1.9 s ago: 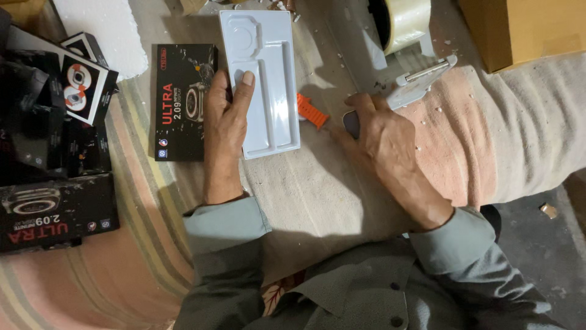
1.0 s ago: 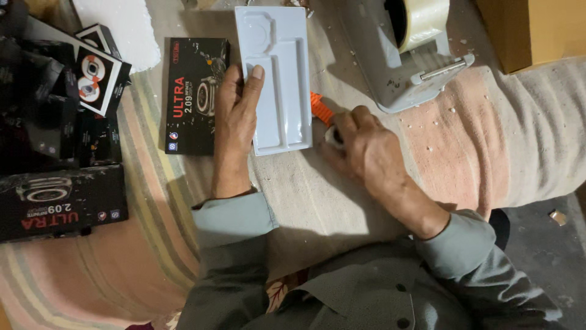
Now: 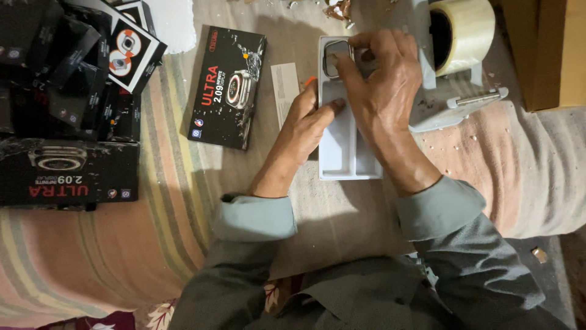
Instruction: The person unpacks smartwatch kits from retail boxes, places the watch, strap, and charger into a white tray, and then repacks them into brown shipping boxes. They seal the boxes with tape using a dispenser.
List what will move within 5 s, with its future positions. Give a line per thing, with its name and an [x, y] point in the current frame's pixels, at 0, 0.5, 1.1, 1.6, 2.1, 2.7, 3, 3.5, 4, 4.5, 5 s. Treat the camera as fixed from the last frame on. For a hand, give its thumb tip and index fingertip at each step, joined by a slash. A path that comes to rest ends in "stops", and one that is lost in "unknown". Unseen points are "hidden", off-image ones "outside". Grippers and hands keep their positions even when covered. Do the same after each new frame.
white plastic tray: [349, 108] [348, 107] [272, 78] [286, 80] [338, 106] [248, 64] [257, 66] [304, 83] [322, 94] [328, 100] [247, 73]
smartwatch body: [337, 59] [338, 59] [249, 34] [267, 34] [331, 57] [210, 25] [221, 27] [285, 35] [308, 45] [316, 49] [212, 36]
long orange strap: hidden hidden [339, 108] [394, 114] [361, 119] [280, 71] [287, 79] [324, 104] [337, 114] [339, 155] [270, 71]
orange strap with buckle: hidden hidden hidden [340, 99] [337, 97] [335, 94] [344, 99] [374, 98] [354, 114] [342, 122] [281, 89]
left hand: [337, 106]/[344, 84] [330, 101]/[336, 80] [262, 75]/[262, 50] [275, 76]/[275, 57] [322, 87]/[329, 82] [230, 57]/[238, 51] [236, 58]/[241, 47] [287, 68]/[292, 62] [303, 74]/[308, 79] [308, 78]/[319, 76] [228, 61]/[237, 54]
right hand: [339, 55]/[358, 46] [364, 84]/[362, 72] [345, 125]/[362, 113] [424, 118]/[423, 104] [377, 92]/[382, 78] [355, 98]/[359, 90] [359, 106]/[364, 96] [402, 109]/[400, 95] [359, 84]/[366, 82] [340, 92]/[346, 87] [346, 99]/[352, 97]

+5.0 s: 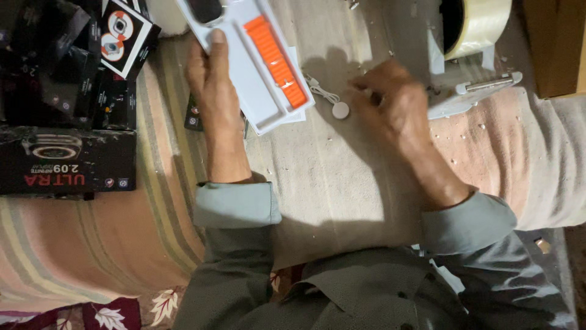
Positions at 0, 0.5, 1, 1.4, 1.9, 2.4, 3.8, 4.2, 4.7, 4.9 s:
white plastic tray: [244, 51] [249, 50] [267, 55] [274, 58] [275, 59] [312, 67] [195, 31] [262, 52] [268, 50] [267, 54]
smartwatch body: [205, 8] [209, 5] [232, 10] [243, 12] [246, 11] [293, 14] outside [225, 2] [234, 1] [234, 5]
long orange strap: [268, 50] [273, 50] [290, 58] [297, 63] [298, 66] [337, 63] [225, 25] [287, 54] [294, 53] [293, 56]
orange strap with buckle: [280, 70] [284, 70] [298, 78] [303, 82] [306, 89] [340, 107] [245, 43] [297, 77] [301, 74] [301, 79]
white charger with cable: [331, 101] [361, 114] [376, 103] [385, 112] [383, 119] [343, 97] [207, 64] [255, 78] [262, 77] [262, 81]
white instruction leaflet: [297, 112] [297, 112] hidden hidden hidden hidden [292, 78] [368, 82] [373, 99] [352, 92]
left hand: [223, 37]/[233, 30] [223, 39]/[232, 29] [239, 43]/[245, 37] [249, 42]/[260, 43] [251, 45]/[262, 40] [287, 51]/[293, 48] [183, 33]/[178, 25] [246, 39]/[240, 30] [256, 40]/[247, 27] [257, 41]/[249, 31]
right hand: [349, 81]/[355, 79] [365, 103]/[362, 94] [381, 102]/[385, 93] [412, 117]/[409, 114] [393, 132]/[378, 133] [359, 112]/[350, 105] [299, 101]/[317, 89] [369, 122]/[387, 119] [386, 95]/[364, 89] [368, 110]/[354, 94]

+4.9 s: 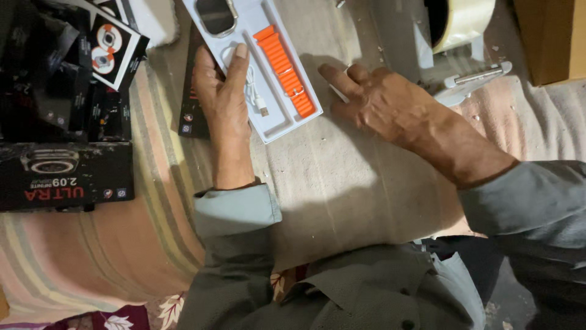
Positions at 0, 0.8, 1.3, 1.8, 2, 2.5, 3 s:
white plastic tray: [253, 60] [314, 71] [326, 83] [352, 96] [382, 106] [441, 118] [439, 124]
smartwatch body: [215, 15] [290, 21] [309, 30] [368, 38] [424, 54] [501, 91] [495, 97]
long orange strap: [278, 60] [343, 66] [350, 82] [362, 119] [385, 131] [432, 143] [428, 150]
orange strap with buckle: [289, 81] [328, 109] [353, 127] [346, 146] [361, 153] [401, 154] [400, 161]
white charger with cable: [251, 86] [304, 84] hidden hidden hidden hidden hidden
white instruction leaflet: [341, 90] [327, 95] [330, 106] [327, 124] [352, 124] [410, 123] [408, 132]
black Ultra watch box sleeve: [192, 87] [192, 87] [192, 87] [192, 87] [227, 77] [298, 86] [531, 184]
left hand: [241, 48]/[233, 38] [293, 51]/[300, 52] [326, 76]/[314, 60] [262, 47]/[258, 31] [238, 52]/[177, 11] [259, 84]/[221, 24] [355, 122]/[347, 40]
right hand: [361, 106]/[346, 91] [347, 96]/[347, 103] [355, 95]/[367, 93] [367, 128]/[354, 125] [391, 141]/[376, 133] [431, 157]/[418, 144] [426, 164]/[413, 154]

